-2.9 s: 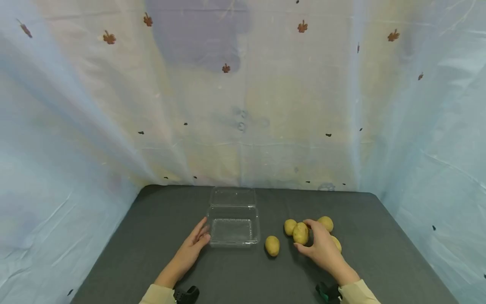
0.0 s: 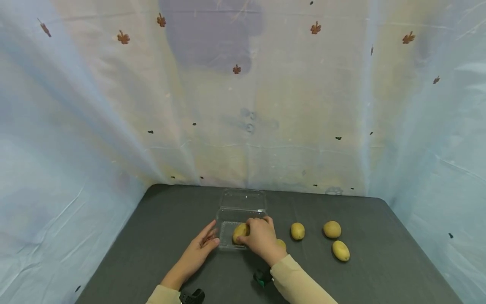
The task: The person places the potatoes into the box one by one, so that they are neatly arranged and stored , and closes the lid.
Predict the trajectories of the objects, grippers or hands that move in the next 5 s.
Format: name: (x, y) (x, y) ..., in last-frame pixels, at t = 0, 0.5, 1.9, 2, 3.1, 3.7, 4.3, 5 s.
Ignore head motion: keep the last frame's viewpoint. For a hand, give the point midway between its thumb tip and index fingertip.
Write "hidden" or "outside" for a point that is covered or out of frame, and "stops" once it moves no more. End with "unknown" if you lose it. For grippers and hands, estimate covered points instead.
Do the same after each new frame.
large oval yellow potato: (241, 234) (234, 229) (228, 227) stops
right hand: (237, 233) (230, 229) (249, 215) (256, 215) (307, 221) (327, 221) (331, 226) (330, 228)

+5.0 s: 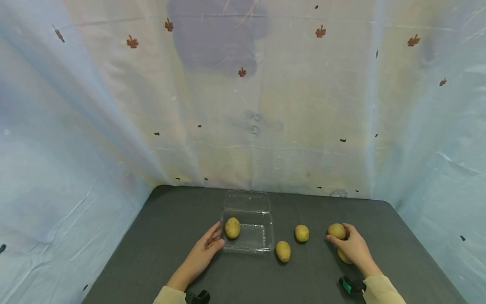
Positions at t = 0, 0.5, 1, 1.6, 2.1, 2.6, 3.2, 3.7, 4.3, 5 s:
round brownish potato: (336, 232) (336, 232) (336, 231) (324, 217) (306, 214) (291, 216) (277, 218) (260, 225) (247, 229) (246, 233)
right hand: (334, 231) (333, 230) (333, 229) (320, 216) (301, 215) (286, 216) (271, 219) (254, 225) (242, 231) (241, 235)

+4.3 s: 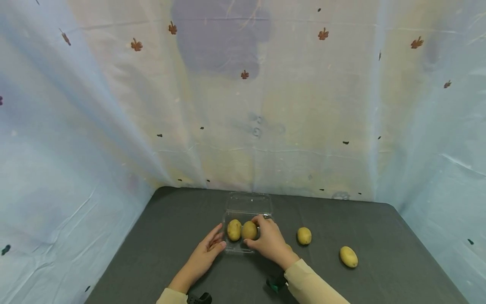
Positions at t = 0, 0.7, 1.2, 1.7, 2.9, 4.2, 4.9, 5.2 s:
right hand: (244, 233) (243, 237) (245, 232) (252, 226) (301, 235) stops

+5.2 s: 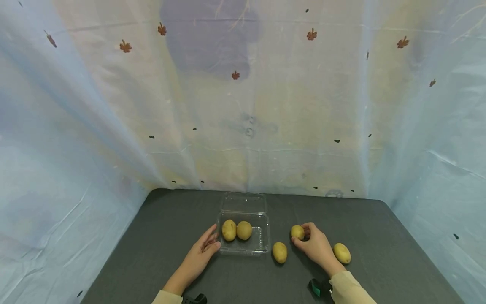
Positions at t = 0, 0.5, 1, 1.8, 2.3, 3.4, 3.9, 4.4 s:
small yellow potato: (298, 233) (290, 223) (274, 226) (260, 227) stops
right hand: (294, 234) (287, 224) (270, 228) (255, 229) (251, 229) (262, 226) (275, 232) (276, 241)

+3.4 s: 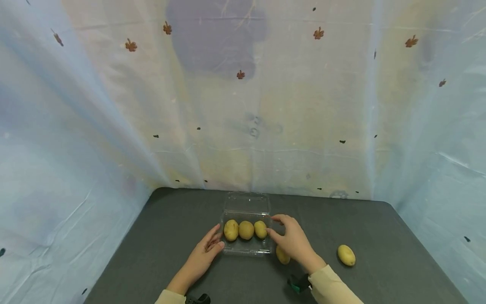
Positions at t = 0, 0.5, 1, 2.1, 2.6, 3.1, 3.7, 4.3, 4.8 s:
oblong yellow potato: (283, 255) (283, 255) (283, 255) (284, 254) (286, 259) (293, 262) (294, 256) (292, 236) (278, 233)
right hand: (266, 226) (279, 233) (280, 242) (279, 246) (281, 251) (288, 260) (290, 257) (288, 237) (272, 233)

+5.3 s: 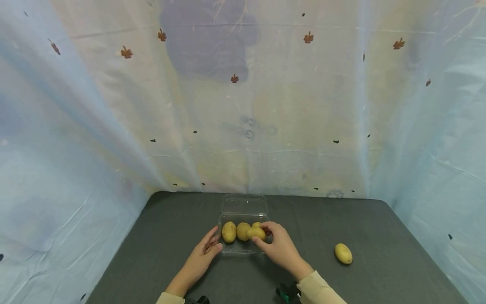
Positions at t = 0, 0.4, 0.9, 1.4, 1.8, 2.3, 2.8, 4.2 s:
oblong yellow potato: (256, 234) (246, 236) (240, 237) (236, 239) (235, 241) (232, 245) stops
right hand: (252, 235) (241, 237) (234, 238) (230, 240) (231, 243) (233, 246) (233, 243) (300, 237)

